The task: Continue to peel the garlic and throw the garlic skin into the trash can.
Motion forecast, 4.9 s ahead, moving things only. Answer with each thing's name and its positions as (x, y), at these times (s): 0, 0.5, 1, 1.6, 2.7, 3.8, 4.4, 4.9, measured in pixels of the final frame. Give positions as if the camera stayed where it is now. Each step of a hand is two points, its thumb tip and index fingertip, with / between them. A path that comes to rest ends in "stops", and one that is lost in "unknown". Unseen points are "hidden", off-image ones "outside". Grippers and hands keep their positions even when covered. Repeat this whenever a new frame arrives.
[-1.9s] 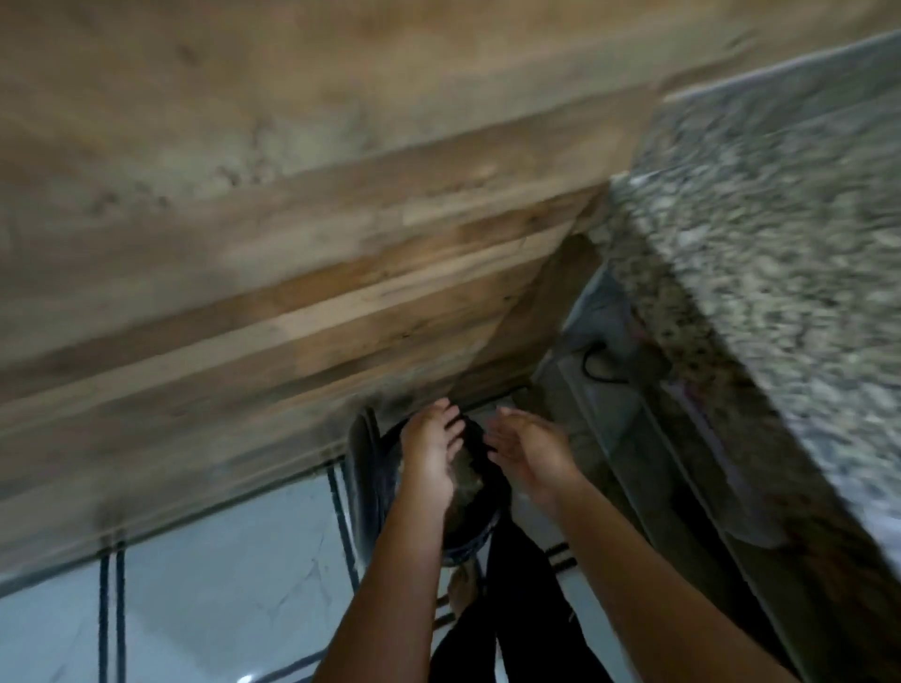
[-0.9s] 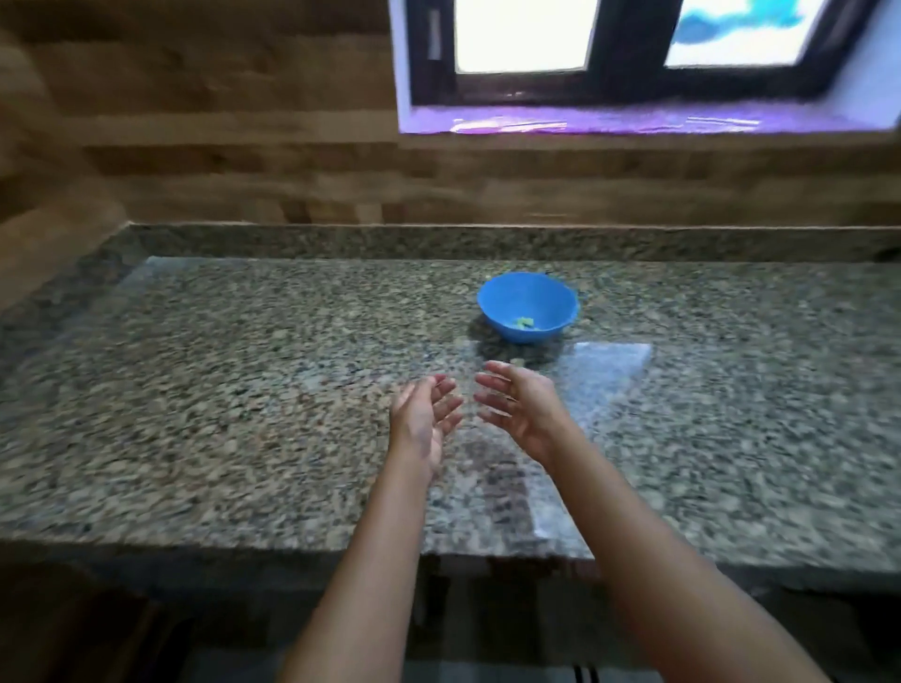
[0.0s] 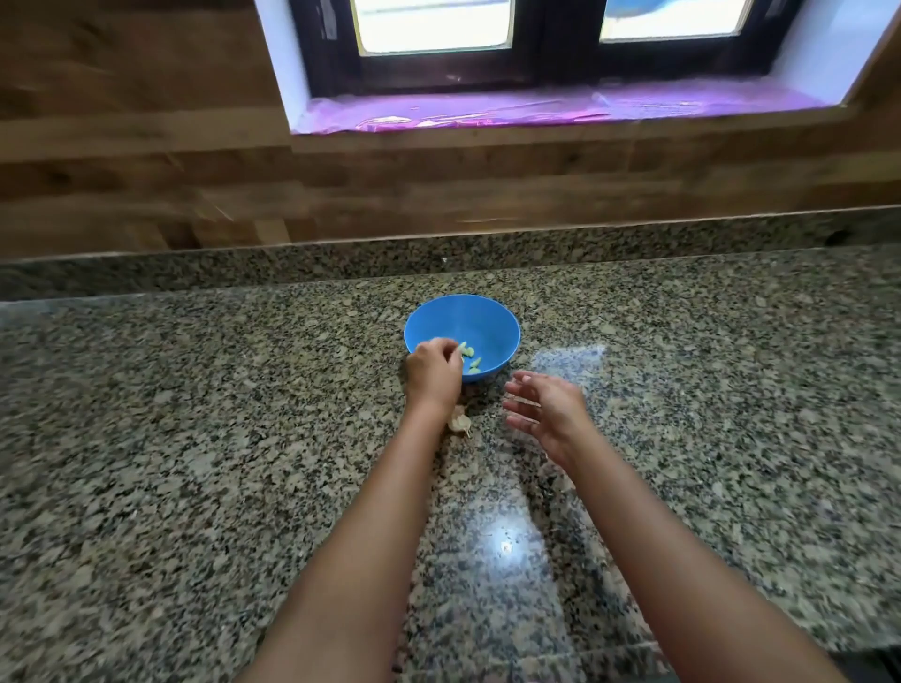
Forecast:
partial garlic bulb: (459, 421) (459, 420) (479, 437) (489, 432) (488, 430) (493, 431) (474, 437) (473, 443)
garlic clove: hidden hidden hidden hidden hidden hidden (523, 452) (550, 493)
left hand: (455, 345)/(451, 339) (458, 406)/(443, 399) (482, 425)/(481, 417) (497, 433)/(501, 422) (491, 436)/(500, 425) (490, 427)/(500, 420) (476, 439)/(464, 419) (526, 516)/(505, 466)
right hand: (526, 380)/(509, 376) (504, 421)/(497, 415) (478, 434)/(479, 433) (492, 438)/(496, 444) (488, 439)/(498, 435) (494, 442)/(501, 437) (520, 458)/(510, 460) (548, 493)/(551, 490)

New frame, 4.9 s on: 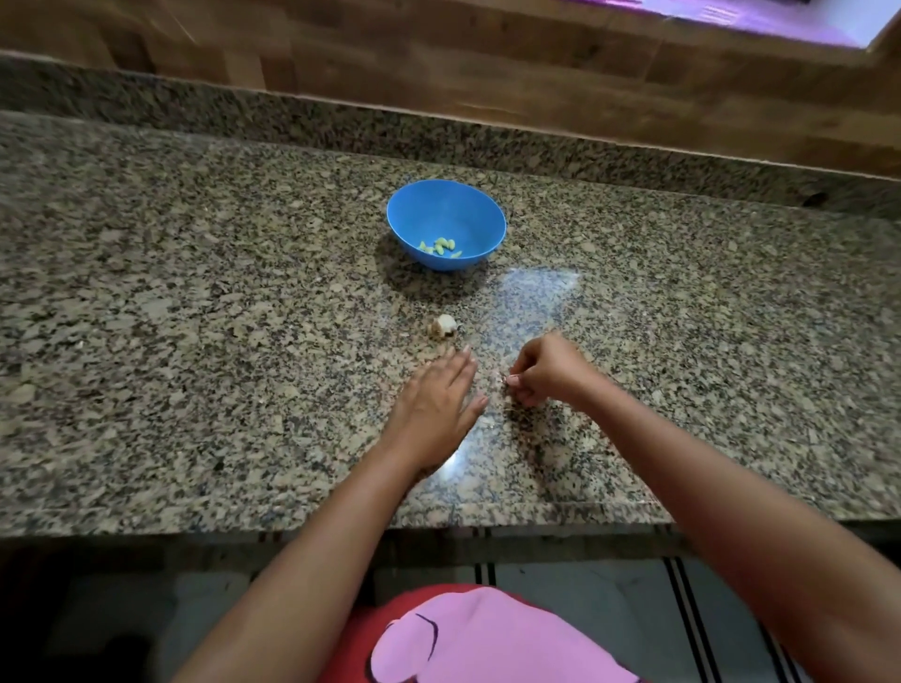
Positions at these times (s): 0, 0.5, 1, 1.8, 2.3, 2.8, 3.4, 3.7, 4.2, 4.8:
garlic clove: (510, 380) (509, 380) (507, 383) (506, 348) (508, 349) (506, 362) (503, 367) stops
left hand: (485, 395)/(472, 351) (481, 392)/(474, 352) (480, 391)/(477, 358) (509, 335)/(506, 355) (505, 340)/(508, 351) (507, 355)/(502, 370) (501, 369)/(497, 362) (493, 369)/(493, 368) (479, 370)/(488, 372) (478, 379)/(481, 377)
right hand: (508, 380)/(511, 378) (509, 375)/(513, 371) (510, 380)/(510, 380) (504, 351)/(499, 370) (507, 346)/(507, 363) (507, 367)/(497, 376) (506, 373)/(494, 379) (502, 377)/(492, 381) (498, 373)/(486, 375) (505, 365)/(496, 368)

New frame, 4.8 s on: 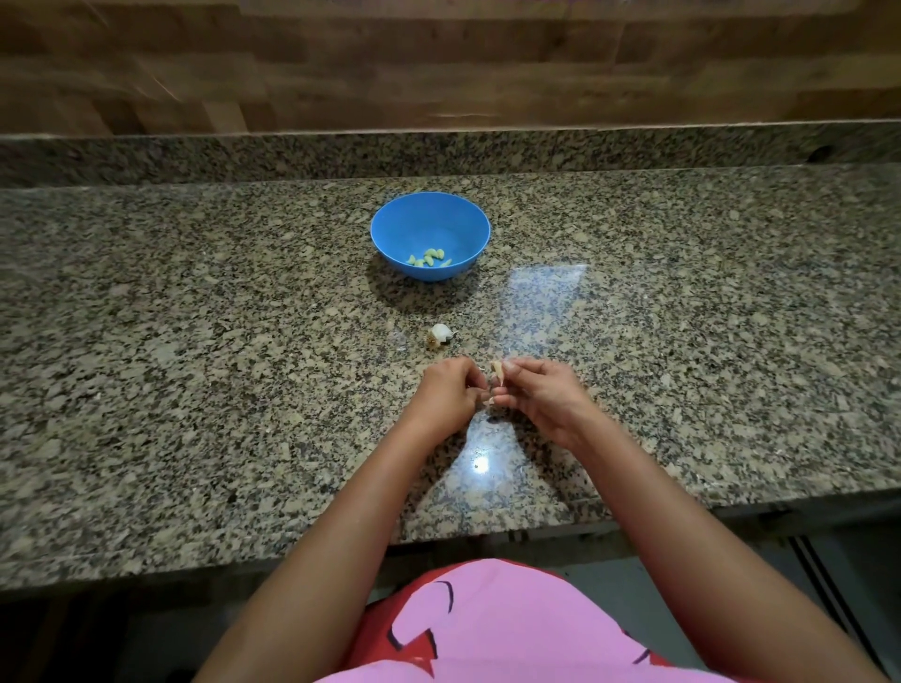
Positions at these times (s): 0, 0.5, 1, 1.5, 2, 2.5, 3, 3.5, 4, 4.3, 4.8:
left hand: (477, 384)/(481, 382) (490, 364)/(489, 368) (485, 363)/(484, 366) (483, 363)/(483, 368) (491, 354)/(490, 366) (487, 352)/(493, 361) (502, 368)/(501, 363) (498, 368)/(497, 369) (485, 360)/(488, 360) (481, 373)/(483, 358) (509, 360)/(500, 357)
right hand: (501, 367)/(493, 372) (494, 371)/(489, 368) (496, 368)/(494, 356) (504, 355)/(503, 361) (507, 371)/(505, 365) (504, 368)/(502, 362) (506, 371)/(508, 360) (505, 369)/(505, 360) (509, 365)/(505, 360) (515, 373)/(506, 363) (506, 376)/(499, 359)

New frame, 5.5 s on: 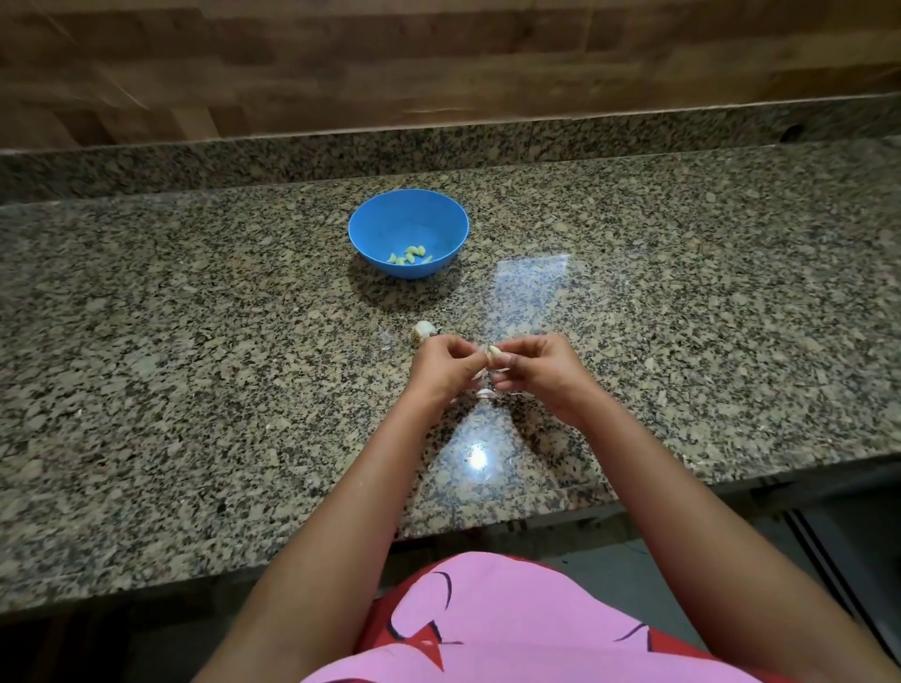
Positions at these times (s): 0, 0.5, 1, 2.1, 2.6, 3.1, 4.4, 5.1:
garlic clove: (493, 353) (497, 352) (493, 348) (495, 345) (490, 348) (488, 347) (405, 360) (405, 360)
left hand: (488, 356)/(480, 358) (491, 358)/(483, 349) (484, 351)/(487, 349) (495, 351)/(493, 348) (484, 345)/(486, 340) (483, 337)/(481, 339) (386, 357)/(383, 342) (450, 389)/(450, 365)
right hand: (495, 359)/(491, 354) (505, 357)/(497, 364) (491, 356)/(486, 360) (497, 346)/(495, 346) (490, 356)/(489, 348) (485, 354)/(485, 350) (485, 354)/(489, 357) (496, 412)/(485, 394)

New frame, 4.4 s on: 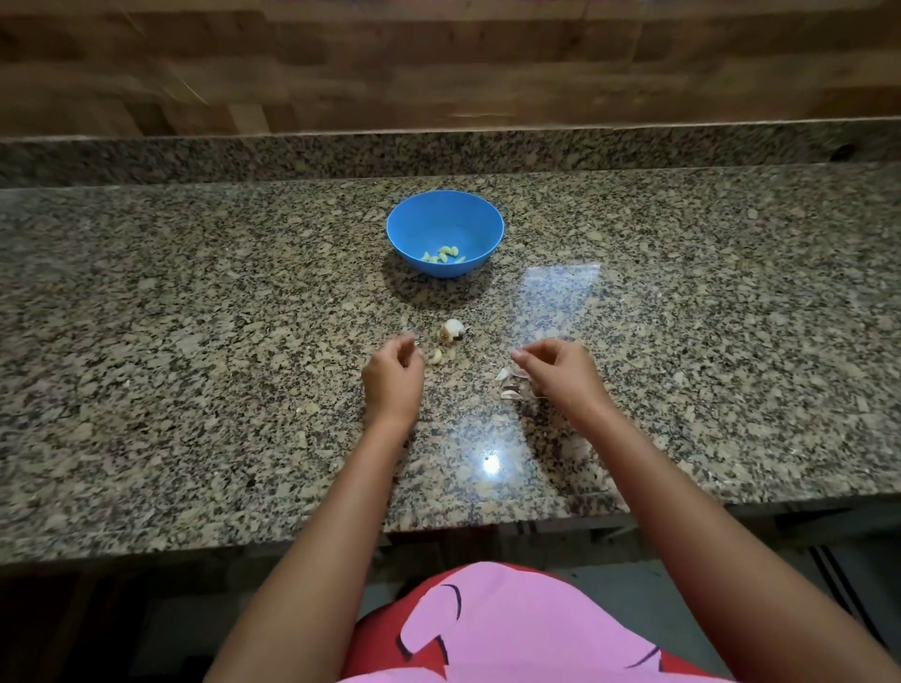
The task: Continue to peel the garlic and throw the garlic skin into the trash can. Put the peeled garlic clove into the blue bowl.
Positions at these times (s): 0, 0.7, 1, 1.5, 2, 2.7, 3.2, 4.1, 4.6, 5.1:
bunch of garlic skins: (510, 387) (521, 401) (550, 389) (575, 373) (558, 395) (240, 478) outside outside hidden hidden
garlic skin scraps: hidden hidden hidden hidden (515, 408) (197, 519) outside outside hidden hidden
left hand: (415, 351)/(413, 337) (476, 387)/(477, 364) (556, 450)/(490, 368) (554, 372)/(533, 335) (507, 423)/(517, 418) (201, 517)/(186, 510) outside outside outside outside
right hand: (512, 355)/(515, 359) (520, 413)/(509, 395) (552, 388)/(542, 380) (569, 380)/(568, 368) (551, 398)/(550, 388) (254, 477)/(246, 470) outside outside outside outside

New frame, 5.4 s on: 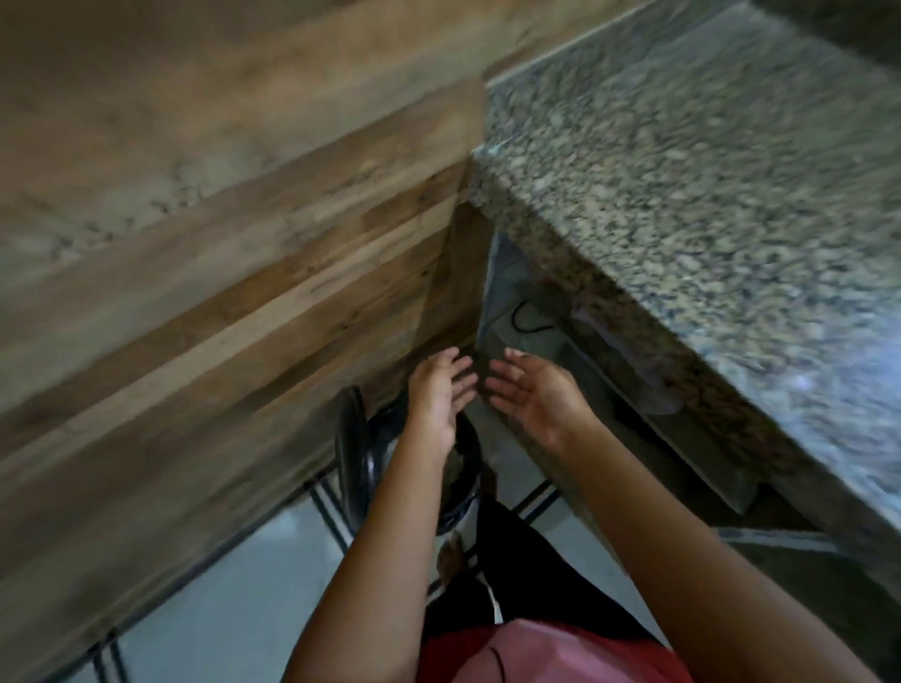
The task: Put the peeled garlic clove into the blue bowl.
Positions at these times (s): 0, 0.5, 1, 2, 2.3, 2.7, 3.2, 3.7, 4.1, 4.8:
left hand: (448, 354)/(458, 350) (894, 375)/outside outside outside outside outside outside outside outside outside
right hand: (512, 358)/(498, 354) outside outside outside outside outside outside outside outside outside

